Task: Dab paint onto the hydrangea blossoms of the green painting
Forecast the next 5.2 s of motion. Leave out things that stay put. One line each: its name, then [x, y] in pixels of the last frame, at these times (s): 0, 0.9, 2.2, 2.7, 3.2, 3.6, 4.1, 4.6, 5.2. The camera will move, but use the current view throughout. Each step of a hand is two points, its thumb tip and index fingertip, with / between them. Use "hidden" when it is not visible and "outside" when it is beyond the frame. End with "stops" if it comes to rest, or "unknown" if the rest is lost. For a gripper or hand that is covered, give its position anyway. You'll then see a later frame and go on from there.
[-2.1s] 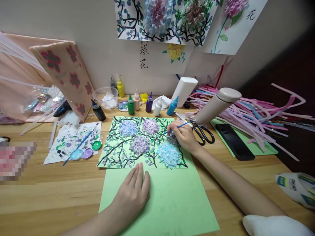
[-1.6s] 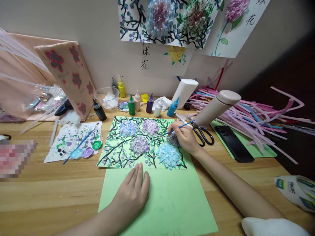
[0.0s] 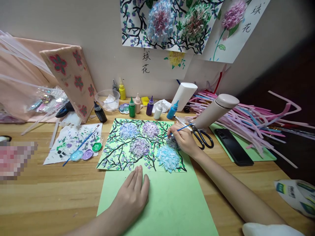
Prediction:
thin blue paintbrush: [181, 128] [95, 152] [182, 130] stops
right hand: [172, 128]/[168, 136] [82, 156]/[85, 162] [172, 130]/[171, 138] stops

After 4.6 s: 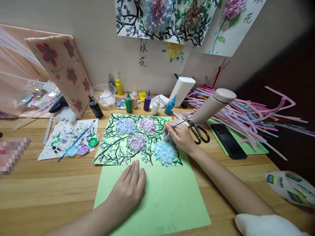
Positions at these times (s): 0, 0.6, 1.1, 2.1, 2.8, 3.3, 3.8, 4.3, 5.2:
thin blue paintbrush: [176, 126] [176, 125] [161, 130] [123, 129] [189, 123] [182, 129] [180, 129] [180, 128] [168, 128]
right hand: [166, 126]/[165, 134] [166, 126]/[165, 133] [152, 129]/[145, 133] [114, 131]/[109, 134] [186, 118]/[177, 126] [175, 128]/[170, 134] [174, 127]/[169, 134] [173, 127]/[168, 133] [160, 125]/[152, 129]

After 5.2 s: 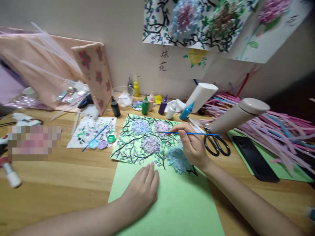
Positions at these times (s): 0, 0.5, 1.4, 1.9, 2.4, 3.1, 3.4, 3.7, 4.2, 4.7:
thin blue paintbrush: [187, 134] [113, 141] [200, 141] [202, 145] [200, 144] [201, 144] [201, 143] [201, 143] [173, 137] [112, 144]
left hand: [153, 184]/[158, 172] [153, 187]/[154, 177] [151, 183]/[157, 172] [152, 183]/[158, 171] [152, 182]/[158, 172] [153, 182]/[159, 172] [153, 183]/[159, 172] [152, 183]/[158, 172] [153, 185]/[157, 173] [152, 186]/[153, 183]
right hand: [179, 130]/[170, 132] [105, 144]/[104, 147] [196, 138]/[189, 143] [196, 141]/[188, 146] [194, 141]/[187, 147] [194, 141]/[187, 146] [194, 140]/[187, 145] [195, 140]/[187, 145] [163, 136]/[156, 140] [104, 148]/[102, 151]

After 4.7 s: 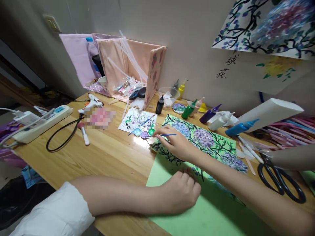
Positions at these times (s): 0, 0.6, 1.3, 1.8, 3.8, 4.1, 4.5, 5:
thin blue paintbrush: [164, 135] [235, 136] [272, 166] [269, 164] hidden [194, 143] [156, 129] [217, 115]
left hand: [192, 189]/[191, 187] [191, 189]/[194, 178] [194, 186]/[200, 178] [194, 186]/[201, 179] unknown
right hand: [158, 136]/[153, 138] [227, 133]/[213, 134] [256, 158]/[244, 163] [256, 157]/[244, 163] unknown

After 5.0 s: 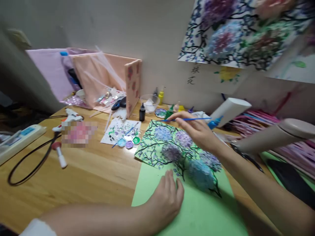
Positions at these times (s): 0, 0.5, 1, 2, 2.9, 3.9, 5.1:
thin blue paintbrush: [186, 120] [236, 149] [235, 150] [235, 149] [235, 149] [216, 141] [231, 133]
left hand: [178, 195]/[178, 180] [174, 188]/[178, 179] [179, 186]/[179, 179] [180, 186]/[178, 180] [180, 186]/[179, 180] [177, 190]/[177, 181] [175, 189]/[175, 180]
right hand: [177, 119]/[168, 120] [225, 148]/[220, 147] [224, 147]/[221, 149] [224, 147]/[221, 149] [224, 147]/[221, 149] [208, 139]/[196, 139] [221, 131]/[216, 130]

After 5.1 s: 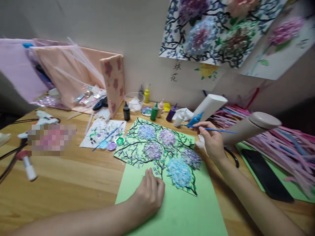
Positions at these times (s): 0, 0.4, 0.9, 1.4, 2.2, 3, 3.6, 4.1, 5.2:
thin blue paintbrush: [208, 129] [212, 142] [208, 144] [209, 144] [211, 146] [209, 145] [224, 140] [129, 139] [210, 134]
right hand: [199, 127]/[195, 127] [200, 139]/[198, 139] [198, 142]/[193, 142] [198, 142]/[194, 143] [198, 142]/[194, 143] [199, 143]/[195, 144] [213, 137]/[207, 137] [121, 142]/[114, 146] [200, 130]/[197, 132]

